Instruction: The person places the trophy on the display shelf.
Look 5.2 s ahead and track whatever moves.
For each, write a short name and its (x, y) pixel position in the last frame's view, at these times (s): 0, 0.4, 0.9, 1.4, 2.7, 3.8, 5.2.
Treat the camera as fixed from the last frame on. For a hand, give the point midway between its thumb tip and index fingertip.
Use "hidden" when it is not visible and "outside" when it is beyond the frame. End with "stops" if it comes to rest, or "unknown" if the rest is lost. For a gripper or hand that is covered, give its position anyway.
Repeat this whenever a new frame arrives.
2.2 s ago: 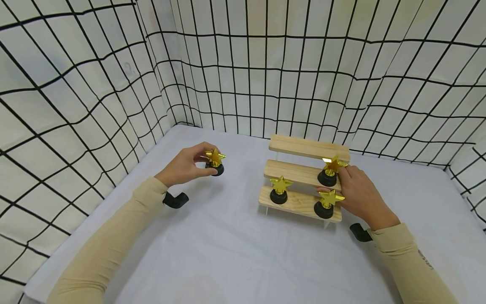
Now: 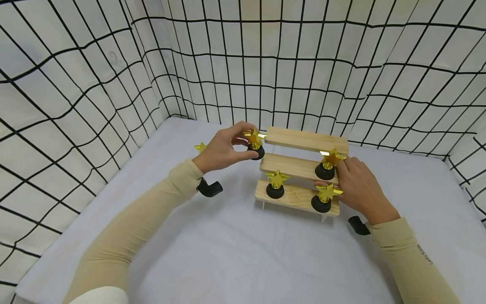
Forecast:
gold star trophy with black base: (255, 144) (266, 149) (277, 154) (283, 154) stops
left hand: (249, 145) (260, 149) (272, 154) (276, 153) (215, 134) (200, 148) (199, 155)

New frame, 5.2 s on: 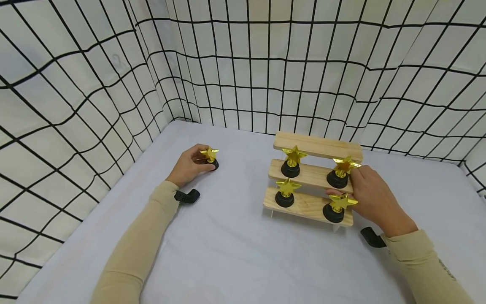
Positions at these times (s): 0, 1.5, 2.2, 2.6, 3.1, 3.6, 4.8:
gold star trophy with black base: (210, 159) (212, 136) (219, 126) (229, 119) (247, 114) (272, 115) (313, 129)
left hand: (205, 159) (205, 135) (212, 126) (221, 120) (239, 114) (264, 115) (304, 130)

